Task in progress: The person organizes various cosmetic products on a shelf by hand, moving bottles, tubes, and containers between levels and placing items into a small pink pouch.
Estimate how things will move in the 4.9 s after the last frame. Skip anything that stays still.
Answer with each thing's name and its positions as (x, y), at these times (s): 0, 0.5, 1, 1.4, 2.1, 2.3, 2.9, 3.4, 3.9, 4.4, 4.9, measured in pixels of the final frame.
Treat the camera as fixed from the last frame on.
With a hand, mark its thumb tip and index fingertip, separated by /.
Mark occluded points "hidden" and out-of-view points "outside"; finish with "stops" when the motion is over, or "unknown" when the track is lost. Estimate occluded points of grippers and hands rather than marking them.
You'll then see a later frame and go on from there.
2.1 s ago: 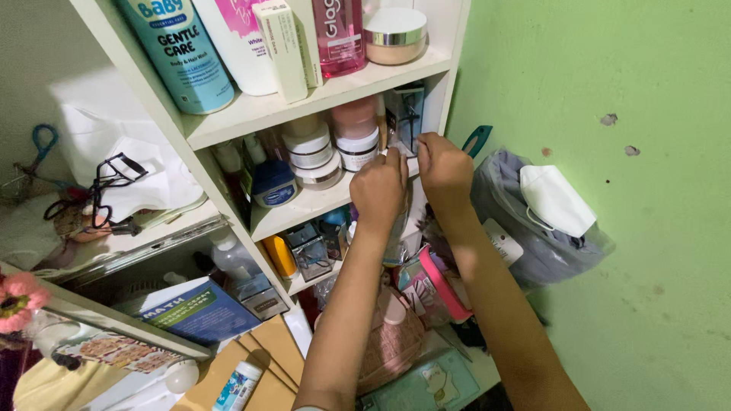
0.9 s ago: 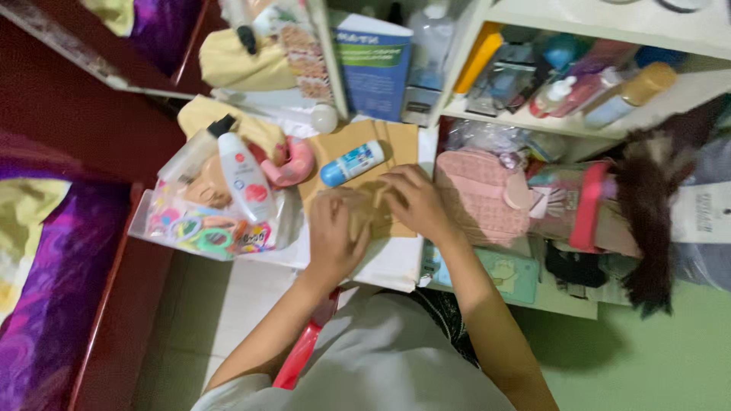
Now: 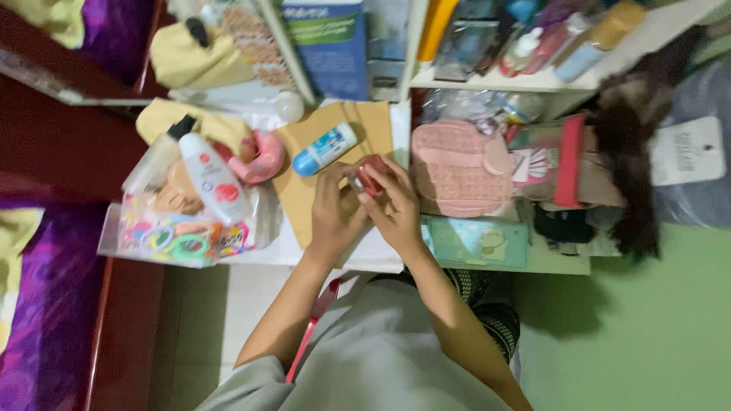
small reddish-pink cosmetic jar: (369, 177) (610, 41) outside outside outside outside hidden hidden hidden hidden hidden
small lip tint bottle with white cap: hidden hidden hidden hidden hidden hidden (487, 128) (487, 128) (499, 124) (536, 110) (509, 73)
left hand: (372, 198)/(350, 168) (566, 92)/(570, 27) outside outside outside (566, 80)/(582, 28) (469, 157)/(468, 137) (472, 144)/(467, 132) (478, 142)/(466, 133) (474, 146)/(478, 126) (477, 139)/(484, 108)
right hand: (363, 199)/(370, 167) (566, 83)/(634, 44) outside outside outside (581, 80)/(623, 33) (477, 175)/(498, 152) (486, 144)/(501, 128) (483, 131)/(500, 121) (515, 112)/(536, 103) (494, 83)/(514, 72)

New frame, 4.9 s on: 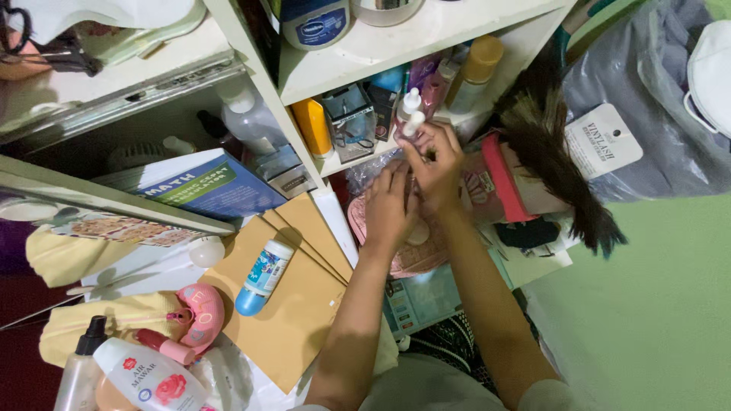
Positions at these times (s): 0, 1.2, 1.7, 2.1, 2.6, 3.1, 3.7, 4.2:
small lip tint bottle with white cap: (413, 128) (402, 119) stops
left hand: (412, 196)/(405, 163) (407, 195)/(387, 146) (405, 187)/(387, 152) (405, 189)/(387, 153) (408, 192)/(399, 162) (408, 191)/(399, 156) stops
right hand: (403, 141)/(418, 125) (405, 133)/(411, 127) (389, 119)/(377, 96) (396, 123)/(389, 109) (405, 140)/(411, 137) (435, 124)/(440, 120) (445, 117)/(451, 105) (459, 107)/(469, 76)

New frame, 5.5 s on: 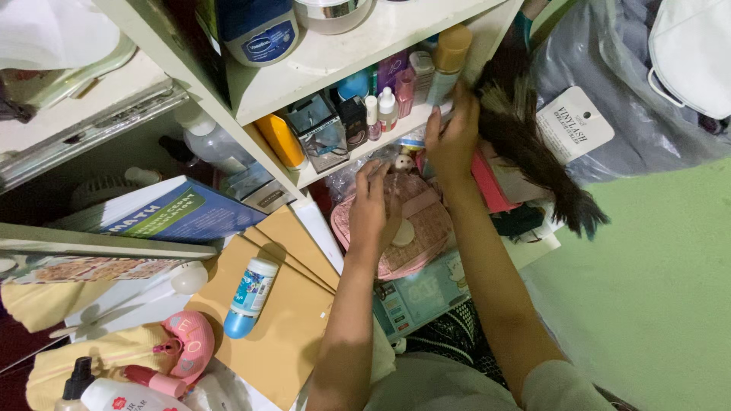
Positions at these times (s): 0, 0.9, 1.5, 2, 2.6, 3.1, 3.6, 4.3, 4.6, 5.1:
blue-capped roll-on deodorant: (250, 297) (250, 297) (239, 319) (237, 340) (274, 302) (345, 271) (480, 189) outside outside outside
left hand: (394, 196)/(387, 162) (378, 192)/(372, 171) (257, 335)/(216, 326) (248, 338)/(217, 335) (296, 297)/(266, 284) (362, 273)/(345, 245) (490, 213)/(471, 162) (489, 10)/outside (485, 16)/outside (486, 18)/outside
right hand: (438, 112)/(458, 80) (392, 234)/(399, 202) (266, 316)/(229, 309) (270, 321)/(236, 311) (289, 301)/(282, 271) (343, 280)/(341, 246) (447, 192)/(456, 174) outside outside outside

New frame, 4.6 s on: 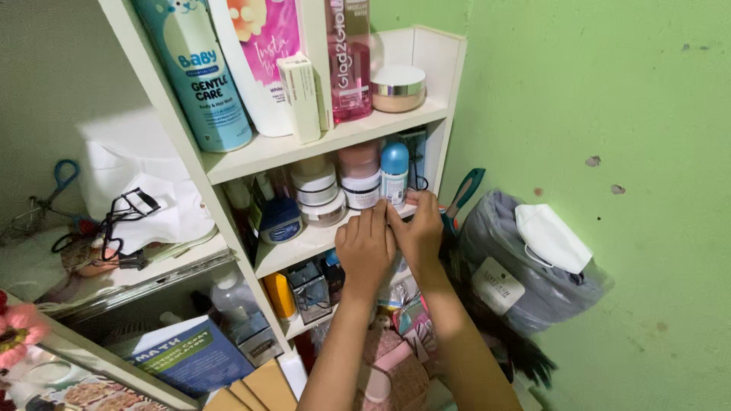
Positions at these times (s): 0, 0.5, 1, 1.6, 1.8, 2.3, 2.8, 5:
left hand: (386, 223)/(381, 198) (386, 224)/(381, 198) (387, 228)/(372, 193) (264, 371)/(243, 340) outside outside outside outside
right hand: (388, 204)/(409, 195) (387, 205)/(411, 198) (389, 218)/(412, 198) (293, 356)/(284, 323) outside outside outside outside

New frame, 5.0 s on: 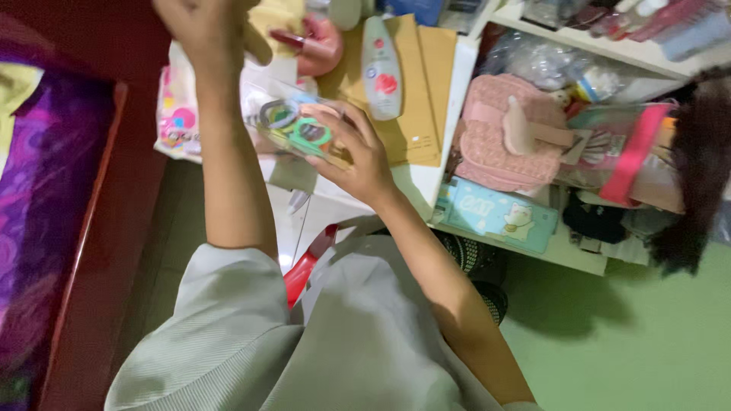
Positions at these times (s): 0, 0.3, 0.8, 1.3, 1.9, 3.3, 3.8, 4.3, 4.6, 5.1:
clear spray bottle with black nozzle: hidden hidden outside (721, 40) outside outside outside outside outside outside
round beige powder compact: hidden outside (618, 31) (673, 111) (706, 124) (711, 113) (707, 114) (703, 108) (707, 79) (689, 94)
clear box of colorful hair ties: (295, 123) (450, 86) (590, 143) (670, 189) (650, 171) hidden hidden hidden hidden hidden
left hand: outside outside (589, 49)/outside (640, 121)/(664, 41) (660, 137)/(691, 59) (658, 134)/(682, 59) (657, 134)/(676, 63) (657, 128)/(669, 57) (662, 105)/(664, 42) (643, 124)/(680, 50)
right hand: (312, 156)/(319, 111) (430, 130)/(458, 95) (511, 149)/(590, 136) (575, 163)/(661, 159) (558, 165)/(608, 171) unknown

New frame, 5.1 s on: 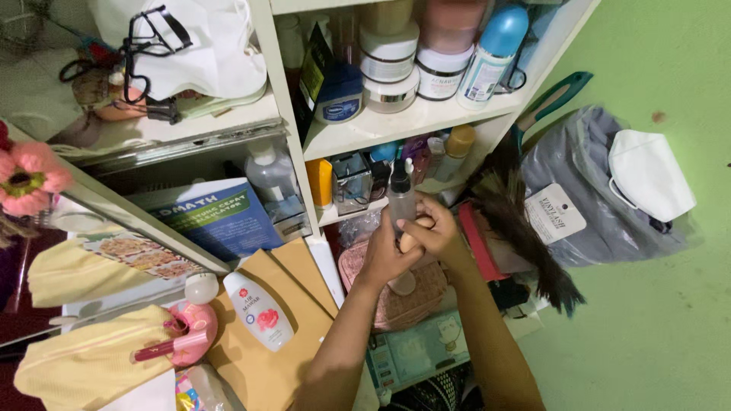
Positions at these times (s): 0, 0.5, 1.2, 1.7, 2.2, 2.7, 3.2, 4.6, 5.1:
clear spray bottle with black nozzle: (401, 200) (459, 178) (445, 69) (452, 52) stops
round beige powder compact: (416, 234) (418, 231) (413, 230) (402, 221) (395, 207) (461, 161) outside outside (370, 39)
left hand: (422, 244)/(401, 202) (421, 237)/(407, 196) (413, 232)/(409, 206) (402, 222)/(396, 200) (391, 215)/(379, 193) (387, 212)/(396, 203) (381, 212)/(392, 206) (393, 205)/(400, 203) (397, 208)/(404, 206)
right hand: (404, 222)/(403, 197) (440, 195)/(453, 180) (421, 99)/(459, 68) (419, 179)/(428, 158) (409, 217)/(405, 198) (464, 176)/(481, 158) outside (392, 23)/outside (387, 57)/(402, 20)

